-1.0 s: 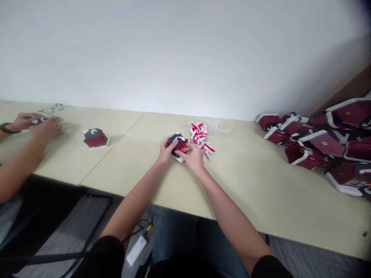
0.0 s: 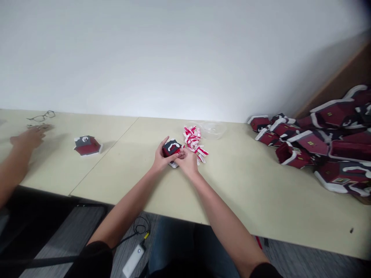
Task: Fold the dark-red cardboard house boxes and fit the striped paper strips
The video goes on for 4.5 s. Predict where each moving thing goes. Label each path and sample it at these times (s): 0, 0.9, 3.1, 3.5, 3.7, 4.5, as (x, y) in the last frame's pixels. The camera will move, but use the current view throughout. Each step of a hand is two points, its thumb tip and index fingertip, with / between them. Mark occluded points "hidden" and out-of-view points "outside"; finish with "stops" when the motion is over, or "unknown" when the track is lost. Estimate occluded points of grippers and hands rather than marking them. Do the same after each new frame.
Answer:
dark-red cardboard house box: (172, 151) (171, 150) (91, 148) stops
dark-red cardboard house box: (294, 156) (294, 156) (274, 150) (249, 150) (221, 149) (170, 139)
red-and-white striped paper strip: (179, 152) (179, 153) (95, 146) stops
left hand: (179, 155)/(169, 137) (178, 155)/(170, 138) (135, 146)/(101, 135) (194, 144)/(180, 130) (193, 141)/(197, 145) (170, 141)/(162, 137)
right hand: (172, 156)/(177, 155) (174, 158)/(176, 157) (273, 154)/(276, 154) (251, 152)/(254, 153) (226, 156)/(226, 154) (201, 161)/(199, 154)

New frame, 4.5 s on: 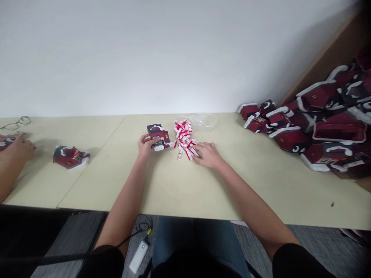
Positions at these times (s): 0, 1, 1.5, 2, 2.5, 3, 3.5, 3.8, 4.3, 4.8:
dark-red cardboard house box: (159, 138) (166, 142) (167, 141) (172, 142) (175, 144) (182, 148) stops
red-and-white striped paper strip: hidden (194, 151) (204, 154) (201, 152) (196, 145) (183, 148) (184, 148) (183, 147) (181, 148) (179, 149)
left hand: (159, 140)/(151, 136) (165, 143)/(159, 136) (167, 142)/(160, 136) (175, 148)/(166, 137) (177, 149)/(168, 138) (184, 153)/(175, 141) (185, 152)/(175, 142) (185, 152)/(175, 142) (184, 151)/(175, 144) (181, 149)/(173, 141)
right hand: (193, 157)/(191, 149) (201, 153)/(193, 151) (200, 156)/(209, 151) (199, 151)/(205, 151) (199, 146)/(197, 144) (190, 151)/(185, 147) (189, 149)/(186, 144) (190, 149)/(186, 146) (188, 148)/(185, 146) (183, 153)/(188, 137)

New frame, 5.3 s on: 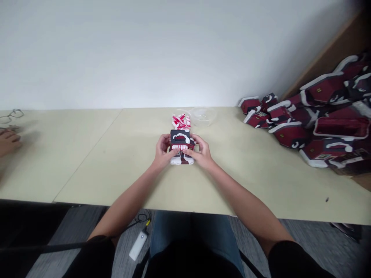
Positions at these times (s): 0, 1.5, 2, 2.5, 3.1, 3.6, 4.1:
dark-red cardboard house box: (181, 147) (58, 153) stops
dark-red cardboard house box: (326, 152) (326, 152) (326, 152) (281, 152) (239, 151) (161, 140) (158, 138)
red-and-white striped paper strip: (180, 148) (63, 151) stops
left hand: (181, 148)/(173, 138) (135, 136)/(90, 128) (185, 153)/(166, 131) (187, 157)/(171, 133) (189, 164)/(177, 136) (162, 140)/(156, 131) (151, 135)/(159, 131)
right hand: (183, 150)/(186, 135) (284, 160)/(303, 155) unknown

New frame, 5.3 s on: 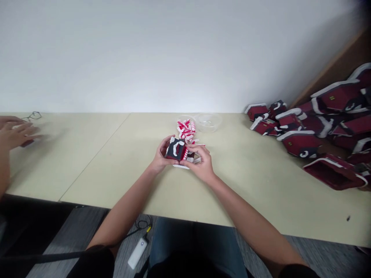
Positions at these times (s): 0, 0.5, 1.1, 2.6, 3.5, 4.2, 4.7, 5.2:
dark-red cardboard house box: (177, 151) (178, 152) (182, 152) (180, 155) (173, 157) (173, 159) (133, 143) (68, 149)
red-and-white striped paper strip: (185, 154) (186, 153) (191, 149) (187, 156) (183, 159) (182, 163) hidden hidden
left hand: (179, 163)/(174, 137) (178, 161)/(175, 140) (186, 164)/(178, 144) (186, 168)/(179, 145) (187, 170)/(171, 148) (188, 174)/(168, 155) (142, 143)/(127, 137) (93, 147)/(50, 156)
right hand: (180, 160)/(187, 152) (181, 157)/(185, 148) (189, 149)/(189, 149) (185, 154)/(189, 155) (182, 158)/(183, 156) (179, 163)/(183, 166) (237, 164)/(234, 153) unknown

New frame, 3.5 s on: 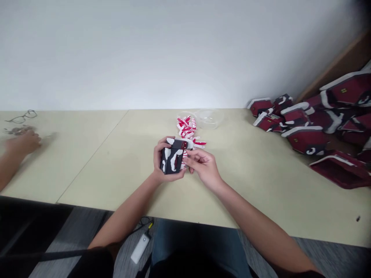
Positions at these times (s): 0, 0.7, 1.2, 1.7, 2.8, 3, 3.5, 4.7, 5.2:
dark-red cardboard house box: (173, 157) (173, 160) (131, 142) (62, 148) hidden hidden hidden hidden hidden
dark-red cardboard house box: (342, 170) (342, 170) (342, 170) (342, 170) (205, 142) (176, 144) (165, 140) (178, 148) (179, 149)
red-and-white striped paper strip: hidden hidden (189, 163) (189, 163) (189, 163) (189, 163) (191, 162) (182, 150) (183, 151)
left hand: (189, 170)/(170, 148) (189, 175)/(168, 155) (140, 141)/(124, 136) (89, 146)/(44, 156) (177, 149)/(185, 143) (172, 143)/(171, 140) (163, 140)/(154, 136) (182, 155)/(171, 140) (182, 156)/(173, 139)
right hand: (183, 159)/(184, 155) (180, 164)/(184, 166) (241, 163)/(237, 152) unknown

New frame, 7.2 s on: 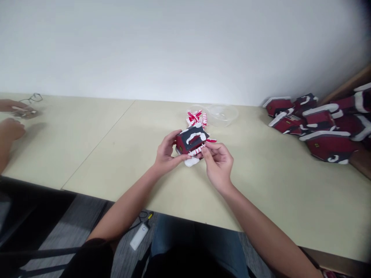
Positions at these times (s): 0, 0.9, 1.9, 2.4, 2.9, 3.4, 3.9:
dark-red cardboard house box: (191, 144) (192, 142) (101, 137) (43, 145) hidden hidden hidden
red-and-white striped paper strip: (196, 151) (193, 155) (112, 135) hidden hidden hidden hidden
left hand: (189, 159)/(179, 131) (188, 163)/(178, 134) (112, 134)/(91, 132) (130, 136)/(104, 121) (252, 128)/(248, 120) (283, 158)/(292, 134) (187, 135)/(184, 130)
right hand: (203, 148)/(204, 146) (200, 151)/(208, 148) (199, 146)/(206, 142) (206, 140)/(196, 143) outside/(360, 115) (309, 125)/(267, 117) (321, 149)/outside

